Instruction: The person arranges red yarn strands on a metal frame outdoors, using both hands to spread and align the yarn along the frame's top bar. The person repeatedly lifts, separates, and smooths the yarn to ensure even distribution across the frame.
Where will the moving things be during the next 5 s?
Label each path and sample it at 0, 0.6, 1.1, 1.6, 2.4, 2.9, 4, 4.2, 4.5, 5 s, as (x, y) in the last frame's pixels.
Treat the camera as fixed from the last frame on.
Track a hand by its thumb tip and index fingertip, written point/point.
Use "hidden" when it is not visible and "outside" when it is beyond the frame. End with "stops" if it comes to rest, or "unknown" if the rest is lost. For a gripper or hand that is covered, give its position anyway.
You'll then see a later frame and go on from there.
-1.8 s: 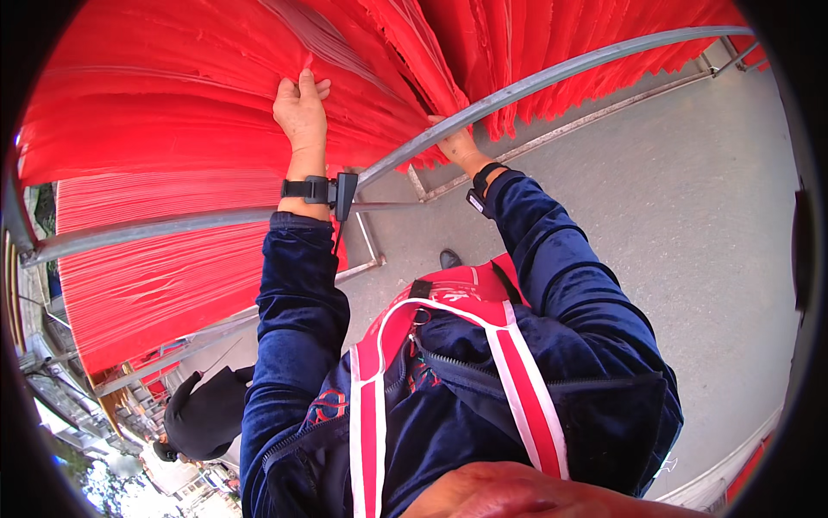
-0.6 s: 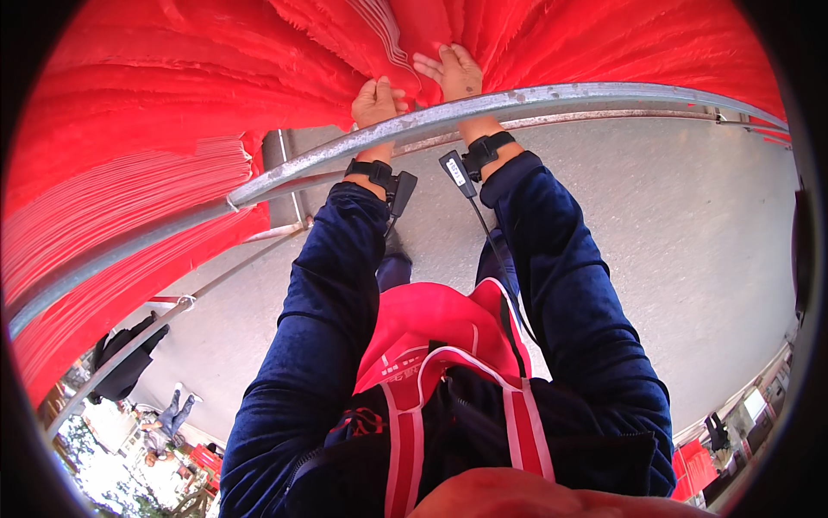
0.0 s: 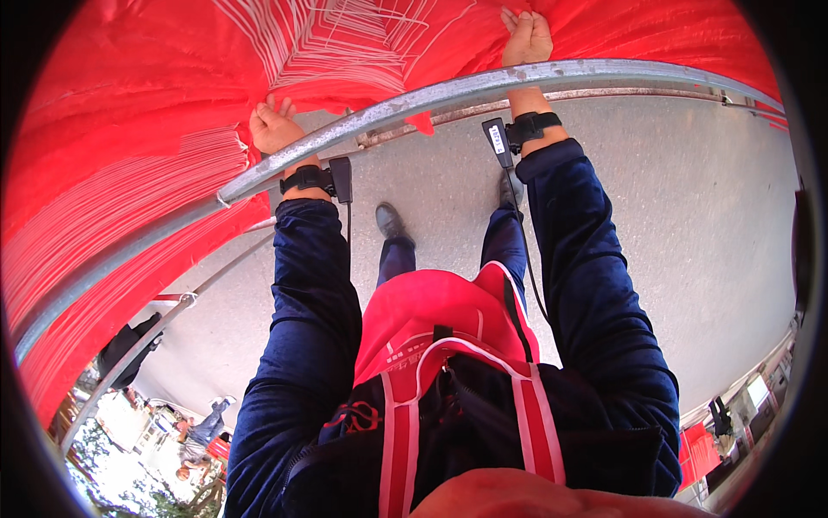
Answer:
bunch of red strands: (362, 52) (362, 54) (376, 58) (385, 59) (352, 61) (365, 65) (384, 56) (382, 50) outside hidden
left hand: (261, 105)/(267, 99) (320, 103)/(321, 107) (339, 100)/(326, 101) (335, 85)/(338, 100) (241, 131)/(249, 130) (320, 125)/(324, 125) (267, 126)/(253, 134) (293, 143)/(286, 144) (366, 114)/(354, 111) (403, 115)/(402, 117)
right hand: (523, 13)/(515, 8) (427, 35)/(439, 32) (424, 64)/(428, 54) (454, 55)/(455, 50) (508, 40)/(510, 35) (424, 60)/(440, 64) (539, 46)/(539, 41) (522, 55)/(523, 50) (490, 96)/(482, 93) (550, 129)/(537, 118)

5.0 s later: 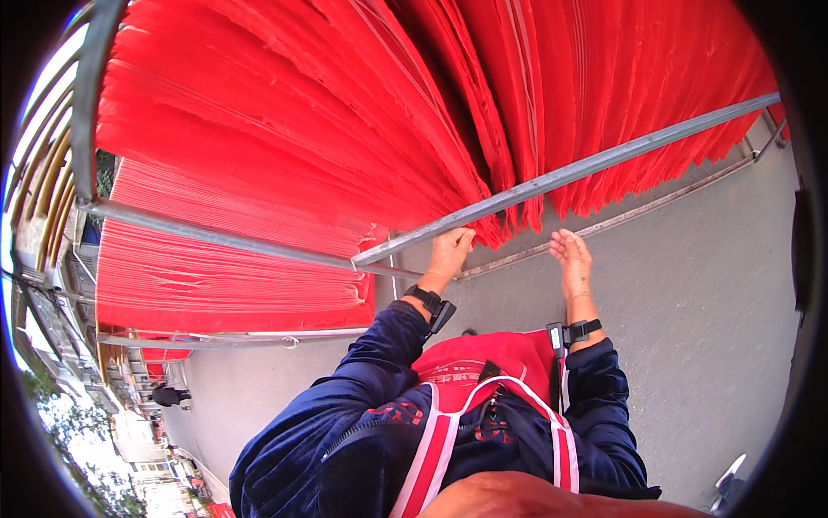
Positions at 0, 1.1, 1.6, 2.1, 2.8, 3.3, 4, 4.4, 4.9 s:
bunch of red strands: (479, 110) (369, 88) (373, 75) (381, 74) (398, 62) (403, 73) (414, 93) (416, 75) (433, 74)
left hand: (470, 232)/(471, 235) (260, 46)/(270, 47) (226, 14)/(230, 19) (201, 34)/(212, 33) (290, 98)/(299, 100) (375, 120)/(376, 117) (321, 148)/(328, 147) (389, 142)/(381, 145) (367, 159)/(373, 158)
right hand: (567, 234)/(559, 229) (259, 43)/(268, 29) outside outside outside/(384, 4) (384, 88)/(394, 86) (452, 54)/(451, 58) (415, 107)/(425, 111) (470, 67)/(473, 62)

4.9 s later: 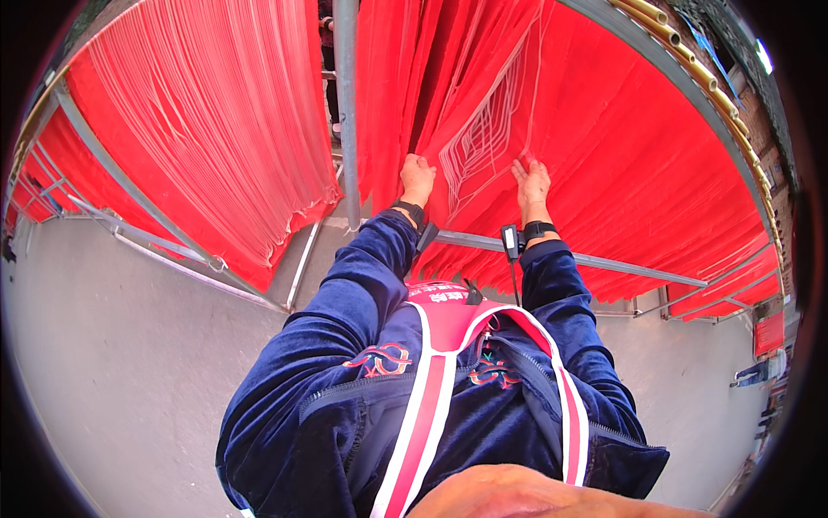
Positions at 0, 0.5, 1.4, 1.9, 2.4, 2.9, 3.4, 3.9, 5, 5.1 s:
bunch of red strands: (481, 136) (479, 145) (441, 147) (441, 174) (436, 184) (435, 203) (427, 208) (421, 210) (413, 215) (414, 217)
left hand: (421, 156)/(423, 158) (431, 169)/(429, 173) (423, 165)/(423, 168) (424, 169)/(420, 174) (429, 191)/(428, 191) (429, 233)/(421, 227) (393, 211)/(393, 215) (365, 207)/(366, 212) (401, 238)/(399, 239) (406, 237)/(405, 238)
right hand: (533, 160)/(533, 157) (532, 171)/(530, 169) (487, 293)/(481, 291) (431, 257)/(440, 251) (439, 219)/(441, 218) (440, 224)/(441, 223) (461, 224)/(459, 220) (481, 235)/(481, 237) (414, 240)/(413, 238) (412, 242)/(411, 237)

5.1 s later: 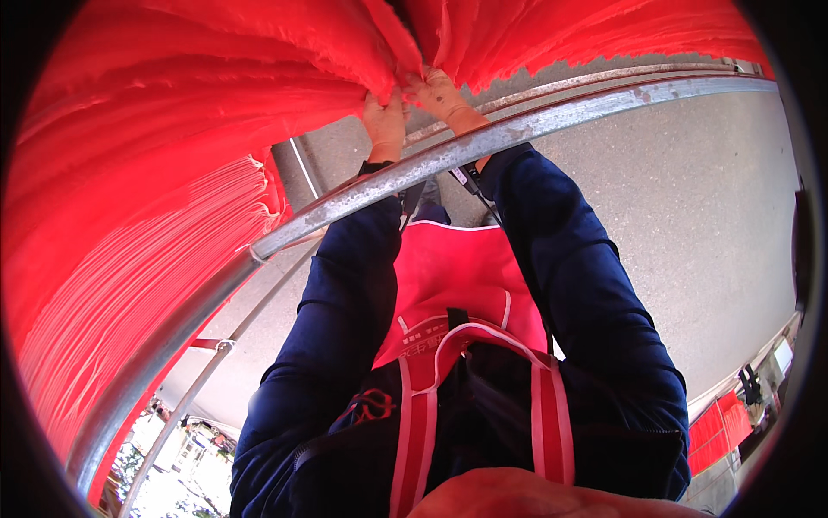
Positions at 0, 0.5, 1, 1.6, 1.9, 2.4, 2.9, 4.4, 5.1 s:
bunch of red strands: (382, 45) (399, 55) (391, 66) (393, 75) (393, 70) (405, 69) (404, 68) hidden hidden
left hand: (392, 85)/(392, 86) (340, 104)/(342, 104) (301, 121)/(304, 118) (288, 134)/(290, 128) (286, 137)/(288, 130) (295, 145)/(299, 139) (311, 148)/(318, 144) unknown
right hand: (409, 81)/(402, 73) (495, 41)/(494, 33) (558, 57)/(561, 44) (603, 54)/(597, 47) (611, 61)/(605, 56) (581, 76)/(572, 71) (554, 86)/(549, 80) (767, 198)/(758, 166) unknown

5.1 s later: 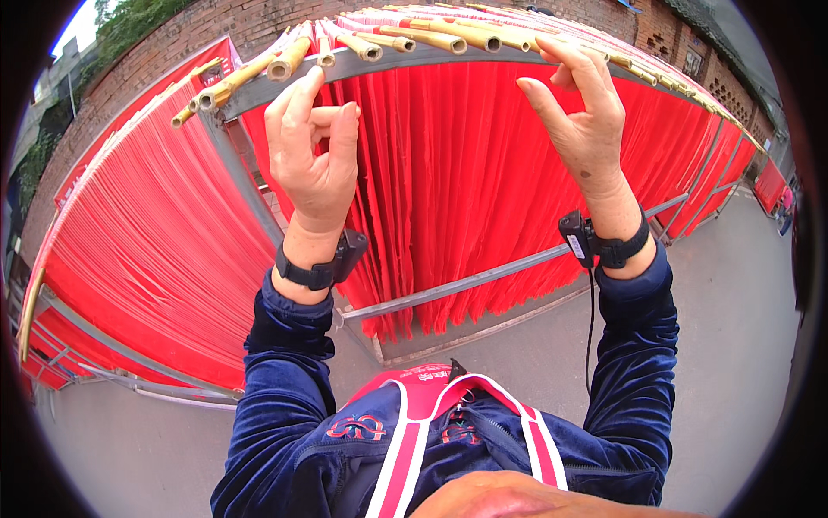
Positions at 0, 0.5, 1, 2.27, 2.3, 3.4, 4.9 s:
bunch of red strands: hidden hidden hidden (381, 161) (382, 163) (379, 173) (386, 192)
thin bamboo pole: (323, 45) (396, 44) (378, 44) (305, 54) (305, 54) hidden hidden
bamboo pole: (357, 45) (430, 40) hidden (349, 47) (349, 47) hidden hidden
left hand: (349, 106)/(318, 73) (405, 60)/(409, 26) (401, 53)/(395, 32) (344, 106)/(344, 114) (344, 107)/(344, 115) (362, 94)/(355, 108) (358, 221)/(363, 222)
right hand: (524, 83)/(538, 44) (436, 50)/(435, 25) (480, 32)/(481, 16) (411, 88)/(410, 100) (408, 88)/(407, 101) (377, 76)/(389, 82) (419, 196)/(416, 195)

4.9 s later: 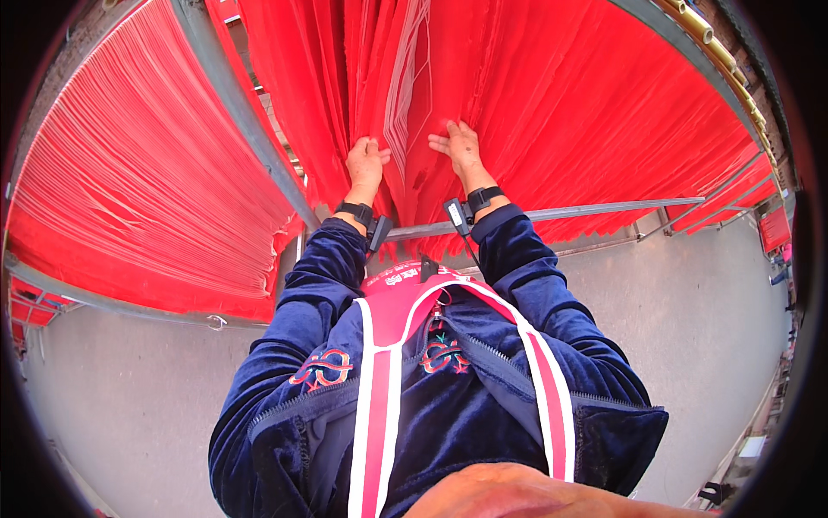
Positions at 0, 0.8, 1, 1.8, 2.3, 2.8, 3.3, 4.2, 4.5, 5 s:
bunch of red strands: (411, 110) (408, 125) (408, 127) (406, 153) (410, 155) (404, 166) (392, 167) (388, 180) (395, 189) (404, 199)
left hand: (373, 138)/(378, 140) (362, 154)/(361, 156) (384, 161)/(378, 160) (324, 164)/(325, 164) (369, 175)/(365, 177) (362, 174)/(356, 174) (370, 181)/(368, 184) (366, 204)/(365, 205) (396, 261)/(387, 258) (412, 245)/(402, 235)
right hand: (450, 121)/(444, 119) (451, 143)/(455, 143) (439, 138)/(441, 137) (505, 142)/(502, 138) (466, 153)/(461, 155) (469, 154)/(463, 155) (431, 245)/(432, 246) (405, 237)/(406, 234) (413, 242)/(411, 240) (418, 243)/(415, 241)

